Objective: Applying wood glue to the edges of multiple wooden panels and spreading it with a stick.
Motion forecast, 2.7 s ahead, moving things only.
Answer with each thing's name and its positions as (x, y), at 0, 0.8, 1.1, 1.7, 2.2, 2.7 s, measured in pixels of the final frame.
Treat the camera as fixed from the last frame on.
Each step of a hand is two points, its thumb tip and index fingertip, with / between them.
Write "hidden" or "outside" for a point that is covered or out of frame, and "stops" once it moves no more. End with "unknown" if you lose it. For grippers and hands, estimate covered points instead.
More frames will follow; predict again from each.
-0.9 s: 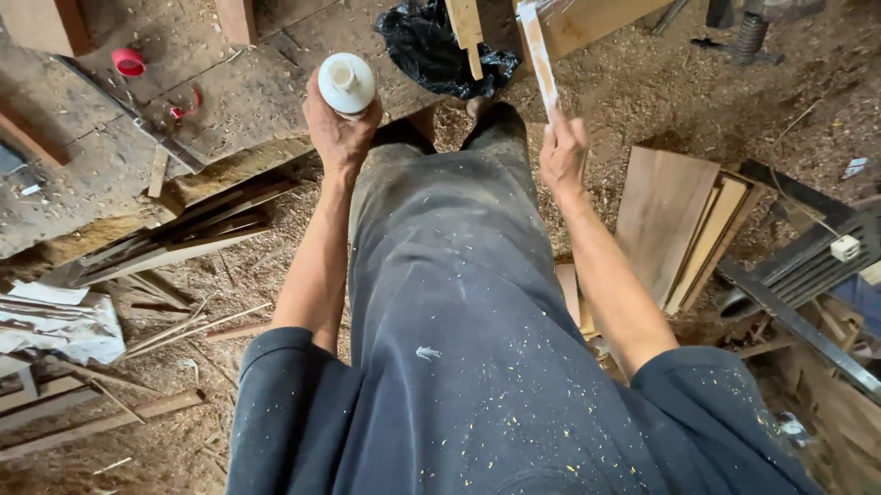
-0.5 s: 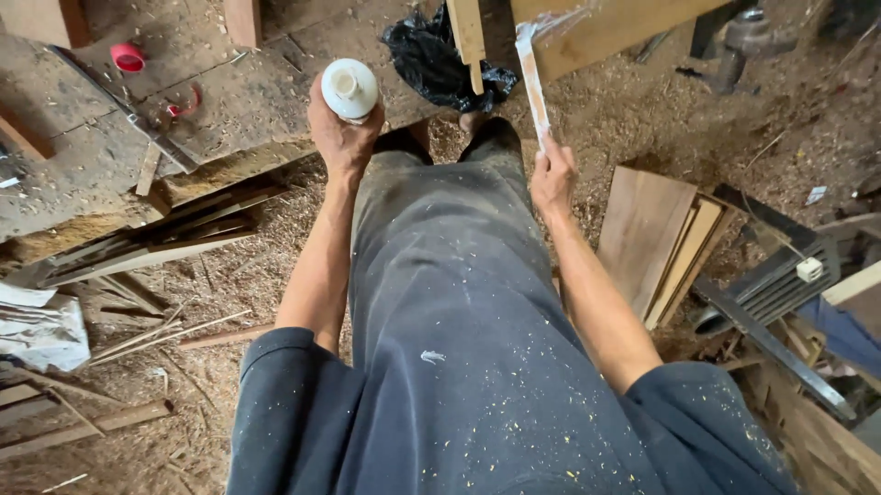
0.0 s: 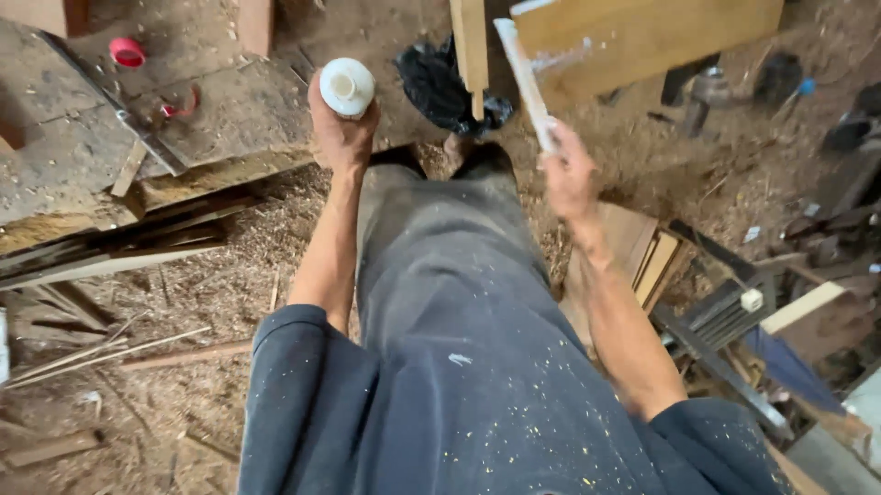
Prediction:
white glue bottle with red label: (346, 89) (328, 38) (343, 10) (329, 19) stops
flat wooden glue stick: (524, 85) (333, 59) (346, 12) (323, 31) stops
yellowish wooden panel with glued edge: (647, 39) (647, 39) (647, 39) outside outside outside
left hand: (370, 91)/(325, 66) (352, 46)/(304, 18) (353, 29)/outside (527, 67)/(495, 45) outside outside
right hand: (542, 152)/(543, 123) (376, 84)/(373, 74) (328, 144)/(308, 108) (782, 5)/outside outside/(767, 4) (776, 7)/(769, 16)

